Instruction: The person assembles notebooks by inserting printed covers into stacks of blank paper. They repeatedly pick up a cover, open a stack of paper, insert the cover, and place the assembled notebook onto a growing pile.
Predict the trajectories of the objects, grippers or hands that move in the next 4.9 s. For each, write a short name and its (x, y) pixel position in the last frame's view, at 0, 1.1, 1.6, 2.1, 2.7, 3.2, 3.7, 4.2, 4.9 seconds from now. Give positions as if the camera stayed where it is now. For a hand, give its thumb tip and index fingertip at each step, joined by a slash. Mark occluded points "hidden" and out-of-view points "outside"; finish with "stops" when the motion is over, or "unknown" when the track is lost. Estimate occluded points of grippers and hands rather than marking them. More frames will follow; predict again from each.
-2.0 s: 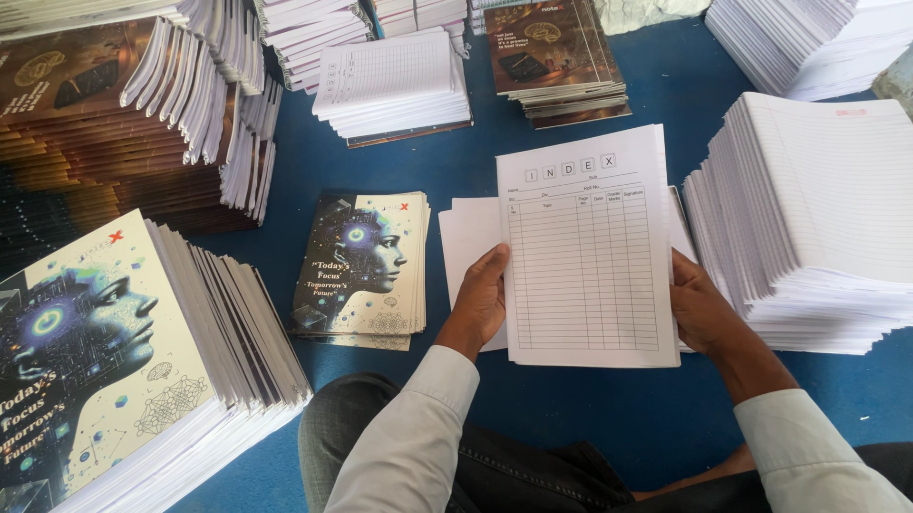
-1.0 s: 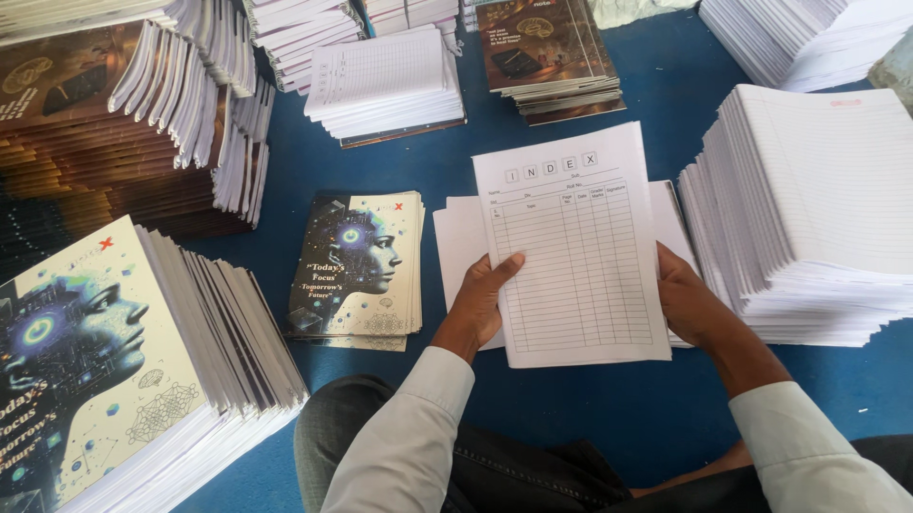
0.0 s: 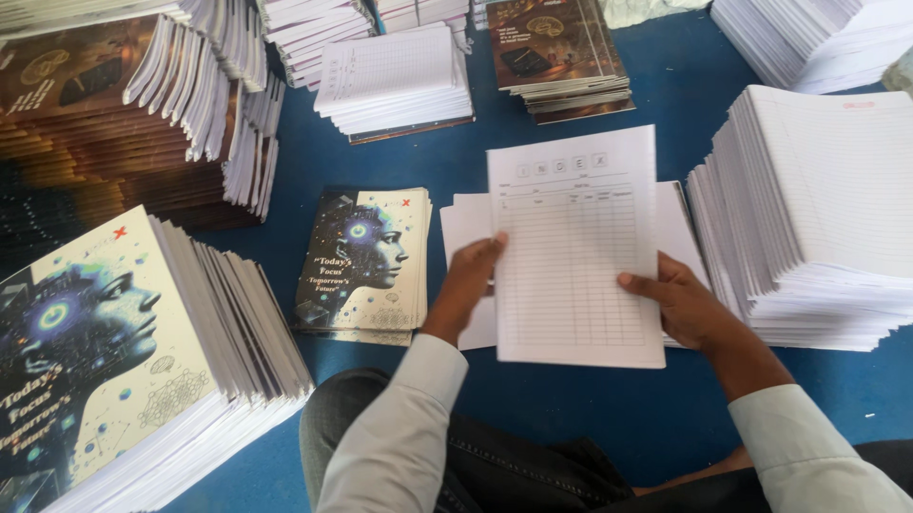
paper block with index page: (576, 247) (581, 257) (586, 255) (592, 266) (602, 266) (631, 229) hidden hidden hidden
printed notebook cover with cyborg face: (361, 259) (388, 245) (427, 257) (513, 263) (522, 272) (548, 254) (560, 262) stops
left hand: (500, 239)/(506, 246) (417, 266)/(412, 266) (455, 253)/(446, 274) (551, 283)/(536, 290) (500, 286)/(457, 263) (467, 239)/(485, 236) (475, 236)/(495, 236) (476, 236)/(497, 237) (498, 250)/(500, 240)
right hand: (620, 278)/(613, 259) (621, 283)/(618, 264) (627, 278)/(626, 262) (600, 288)/(601, 270) (603, 293)/(596, 276) (619, 284)/(602, 267) (619, 290)/(601, 271) (620, 291)/(600, 273) (614, 292)/(597, 283)

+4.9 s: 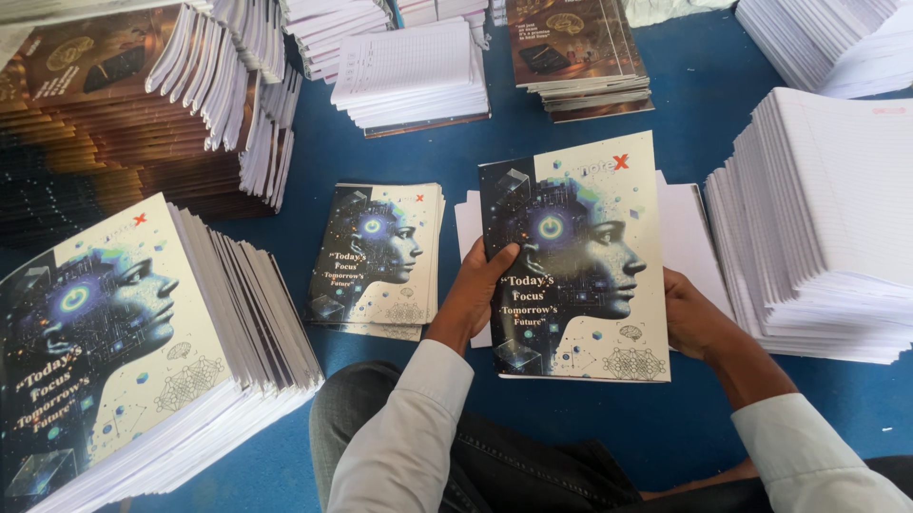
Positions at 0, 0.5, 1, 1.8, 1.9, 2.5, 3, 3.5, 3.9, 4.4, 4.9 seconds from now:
printed notebook cover with cyborg face: (573, 259) (565, 248) (574, 240) (327, 231) (292, 241) (96, 329) (114, 331) (111, 338) stops
white folded paper sheet: (676, 235) (676, 235) (676, 235) (676, 235) (676, 235) (676, 235) (676, 235) (676, 235) (553, 301) (586, 255) (564, 251)
left hand: (514, 247)/(516, 237) (505, 241)/(506, 234) (508, 245)/(510, 236) (277, 279)/(266, 248) (237, 285)/(229, 255) (35, 374)/(39, 358) (64, 368)/(61, 384) (79, 347)/(21, 344) (392, 259)/(388, 260) (474, 233)/(479, 244) (469, 250)/(467, 268)
right hand: (630, 292)/(613, 282) (640, 247)/(625, 244) (642, 263)/(633, 240) (619, 273)/(616, 247) (618, 274)/(615, 249) (613, 285)/(604, 260) (611, 292)/(604, 266) (603, 298)/(602, 271) (552, 350)/(547, 318) (527, 357)/(518, 322) (535, 321)/(535, 320)

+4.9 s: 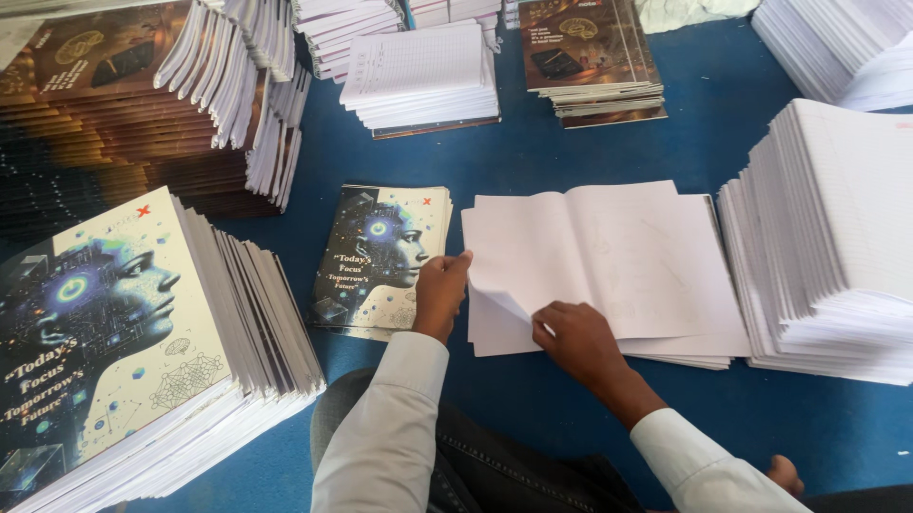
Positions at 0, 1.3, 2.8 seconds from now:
bundle of ruled pages: (865, 195) outside (872, 219)
left hand: (472, 252)/(469, 271) (481, 278)/(484, 250) (478, 269)/(483, 247)
right hand: (537, 326)/(537, 325) (825, 249)/(872, 238) (889, 245)/(890, 255)

